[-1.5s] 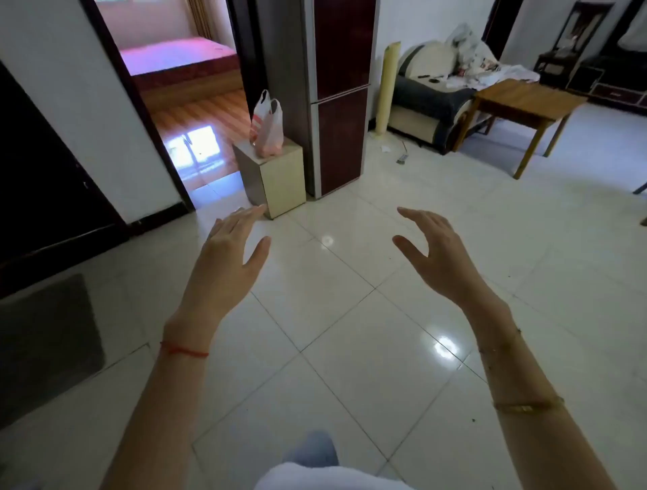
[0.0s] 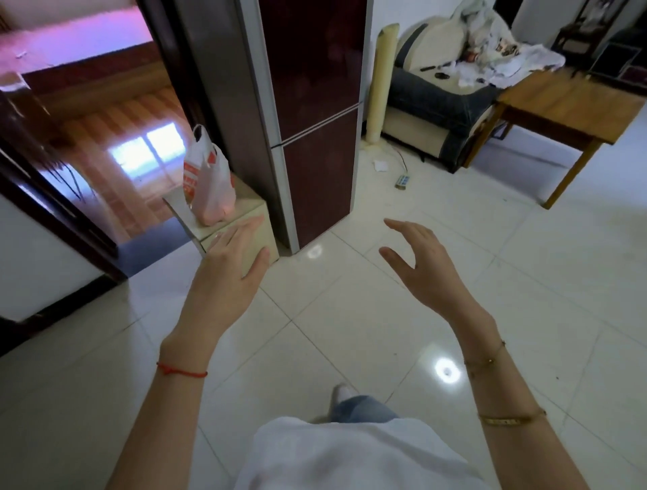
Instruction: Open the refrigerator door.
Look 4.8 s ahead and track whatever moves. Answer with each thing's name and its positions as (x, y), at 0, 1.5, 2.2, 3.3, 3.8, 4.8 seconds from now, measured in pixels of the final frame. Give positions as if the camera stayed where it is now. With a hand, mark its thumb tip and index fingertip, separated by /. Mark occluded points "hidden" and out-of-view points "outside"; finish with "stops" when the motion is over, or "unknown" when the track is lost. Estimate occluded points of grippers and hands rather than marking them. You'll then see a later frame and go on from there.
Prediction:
maroon upper refrigerator door: (313, 61) (313, 61) outside (346, 5) (407, 5) outside
left hand: (266, 249)/(258, 216) (257, 65)/(244, 52) (258, 44)/(245, 38) (308, 21)/(301, 4) (355, 30)/(357, 3) (471, 16)/outside
right hand: (382, 249)/(387, 221) (289, 51)/(289, 36) (248, 3)/outside (328, 27)/outside (410, 28)/outside outside

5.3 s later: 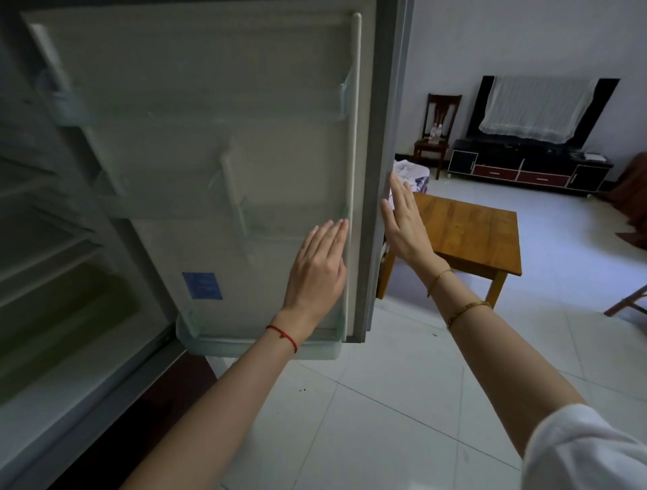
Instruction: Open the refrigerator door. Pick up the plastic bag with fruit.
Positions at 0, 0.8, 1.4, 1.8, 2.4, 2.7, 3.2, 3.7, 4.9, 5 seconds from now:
maroon upper refrigerator door: (238, 177) (223, 173) (226, 262) stops
left hand: (334, 257)/(340, 221) (350, 218)/(348, 186) (324, 273)/(304, 245) (282, 413)/(247, 388) outside outside outside outside outside outside
right hand: (383, 199)/(393, 174) (374, 169)/(376, 153) (371, 222)/(364, 195) (339, 296)/(322, 268) (179, 457)/(150, 425) outside outside outside outside outside

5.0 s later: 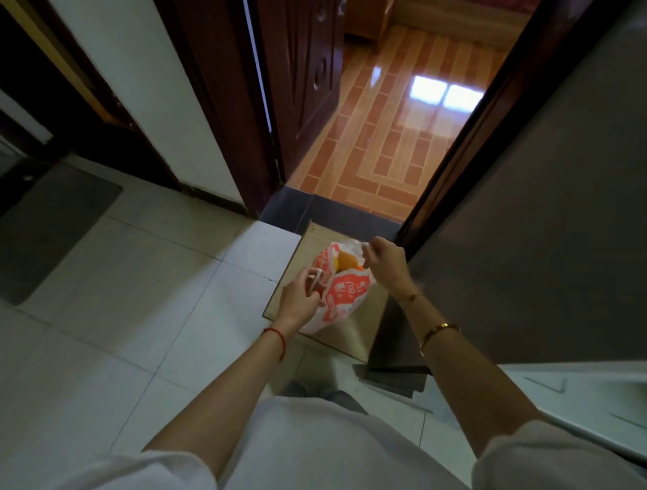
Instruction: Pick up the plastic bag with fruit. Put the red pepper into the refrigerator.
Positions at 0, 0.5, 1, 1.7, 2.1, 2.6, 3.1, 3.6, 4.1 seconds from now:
white plastic bag with red print: (338, 287) (331, 316) (335, 357) (486, 400) (585, 366) (533, 354) (523, 367) (536, 381) (535, 386)
red bell pepper: hidden (308, 351) outside outside outside outside outside outside outside
tan-yellow potato-shaped vegetable: hidden (373, 347) outside hidden hidden outside outside outside outside
yellow apple: (346, 262) (348, 333) (347, 480) outside outside outside outside outside outside
orange: hidden (292, 340) (270, 473) hidden hidden outside outside outside outside
left hand: (319, 292)/(321, 276) (294, 317)/(288, 282) (279, 452)/(270, 390) outside outside outside outside outside outside
right hand: (366, 245)/(369, 257) (381, 295)/(377, 279) (409, 448)/(403, 416) outside outside outside outside outside/(635, 467) (574, 483)/(591, 427)

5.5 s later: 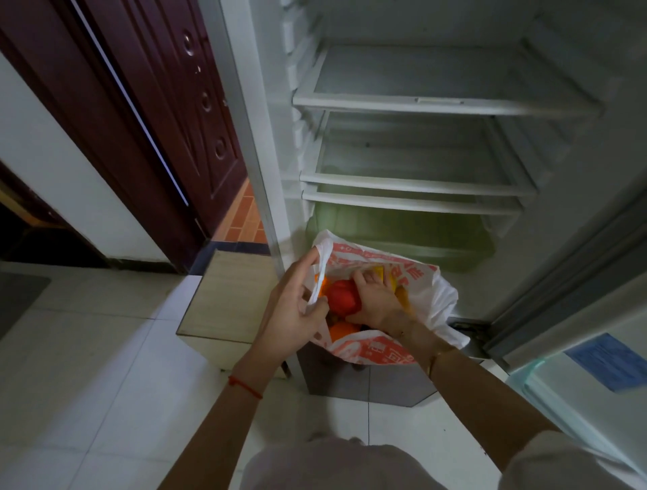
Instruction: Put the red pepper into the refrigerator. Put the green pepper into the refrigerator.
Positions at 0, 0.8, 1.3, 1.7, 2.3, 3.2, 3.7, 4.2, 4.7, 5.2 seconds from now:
white plastic bag with red print: (382, 301) (379, 303) (377, 302) (379, 305) (381, 307) (391, 304) (397, 295) (392, 291) (390, 300) (394, 296)
red bell pepper: (344, 297) (357, 150) (342, 146) stops
green bell pepper: hidden (382, 322) (379, 319) (380, 324) (377, 336) (383, 249) (398, 153) (393, 147) stops
tan-yellow potato-shaped vegetable: (401, 296) (404, 300) (401, 296) (403, 302) (403, 303) (412, 305) (414, 303) (411, 300) (411, 311) (404, 300)
yellow apple: (380, 275) (381, 282) (378, 279) (379, 283) (380, 288) (387, 288) (390, 282) (387, 280) stops
orange: (322, 287) (326, 287) (324, 283) (326, 287) (329, 293) (338, 289) stops
left hand: (323, 296)/(316, 248) (321, 281)/(317, 230) (318, 279)/(312, 231) (325, 289)/(324, 238) (331, 301)/(329, 248) (336, 282)/(337, 231) (344, 268)/(343, 218) (341, 269)/(340, 219) (353, 282)/(349, 230) (338, 288)/(346, 234)
right hand: (343, 319)/(350, 277) (344, 162)/(372, 131) (330, 152)/(363, 128) (368, 243)/(373, 251) (387, 338)/(367, 325) (389, 262)/(396, 245) (396, 161)/(414, 155) (395, 155)/(418, 149) (390, 290)/(397, 291) (399, 310)/(401, 281)

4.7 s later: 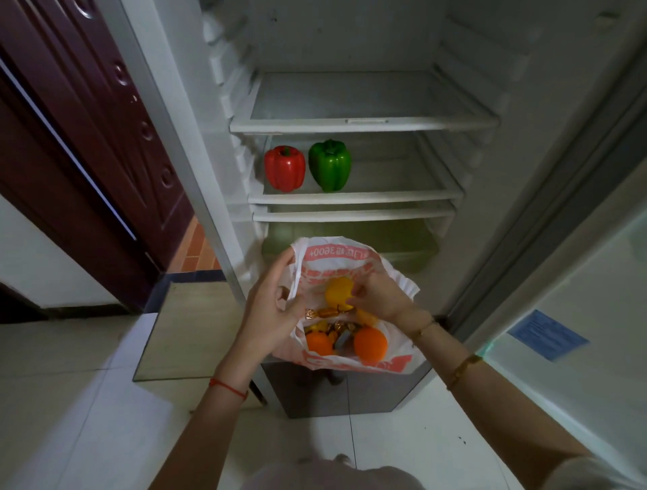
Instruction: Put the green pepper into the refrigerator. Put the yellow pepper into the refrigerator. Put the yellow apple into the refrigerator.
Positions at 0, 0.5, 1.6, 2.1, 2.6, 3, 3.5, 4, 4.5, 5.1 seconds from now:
white plastic bag with red print: (346, 308) (348, 304) (353, 296) (349, 294) (346, 300) (345, 301) (343, 296) stops
tan-yellow potato-shaped vegetable: (366, 316) (364, 306) (385, 168) (369, 163) stops
yellow apple: (341, 293) (337, 291) (322, 290) (322, 287) (323, 291) (319, 301) (322, 290) (320, 226) (291, 74) (276, 83)
left hand: (308, 296)/(298, 246) (295, 304)/(295, 251) (304, 278)/(296, 231) (298, 276)/(291, 228) (286, 288)/(281, 236) (277, 297)/(272, 245) (278, 290)/(272, 240) (281, 273)/(276, 225) (285, 268)/(277, 218) (284, 270)/(275, 220)
right hand: (348, 298)/(355, 299) (361, 317)/(359, 288) (367, 178)/(398, 158) (348, 175)/(383, 151) (322, 264)/(324, 263) (327, 306)/(298, 281) (325, 304)/(312, 270) (313, 238)/(325, 207) (278, 83)/(307, 64) (291, 90)/(315, 89)

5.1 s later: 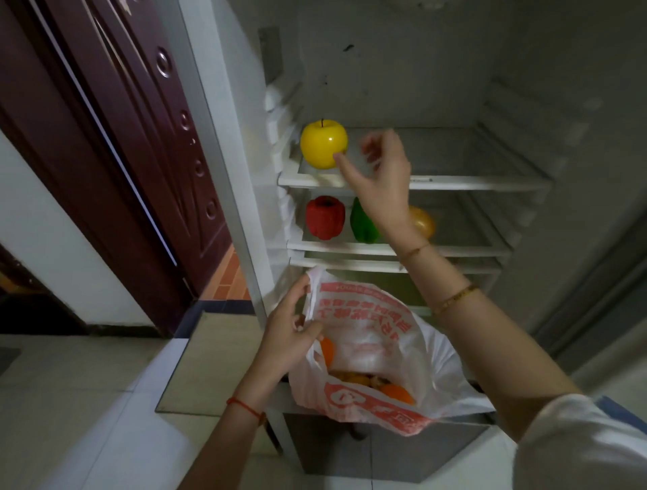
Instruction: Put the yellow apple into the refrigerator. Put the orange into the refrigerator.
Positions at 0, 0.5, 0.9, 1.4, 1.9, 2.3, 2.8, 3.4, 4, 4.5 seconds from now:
orange: (327, 351) (323, 353) (319, 352) (338, 326) (378, 212) (378, 134) (378, 131) (374, 139) (371, 144) (371, 144)
left hand: (317, 323)/(312, 271) (308, 339)/(311, 285) (305, 337)/(298, 290) (315, 329)/(308, 284) (326, 315)/(324, 269) (325, 314)/(327, 268) (321, 313)/(324, 266) (321, 314)/(318, 266) (318, 321)/(316, 269) (319, 349)/(318, 297)
right hand: (339, 154)/(362, 153) (326, 348)/(323, 329) (310, 373)/(311, 329) (333, 335)/(339, 307) (370, 231)/(397, 194) (365, 145)/(396, 111) (362, 144)/(396, 103) (356, 150)/(389, 112) (365, 153)/(401, 114) (348, 350)/(347, 344)

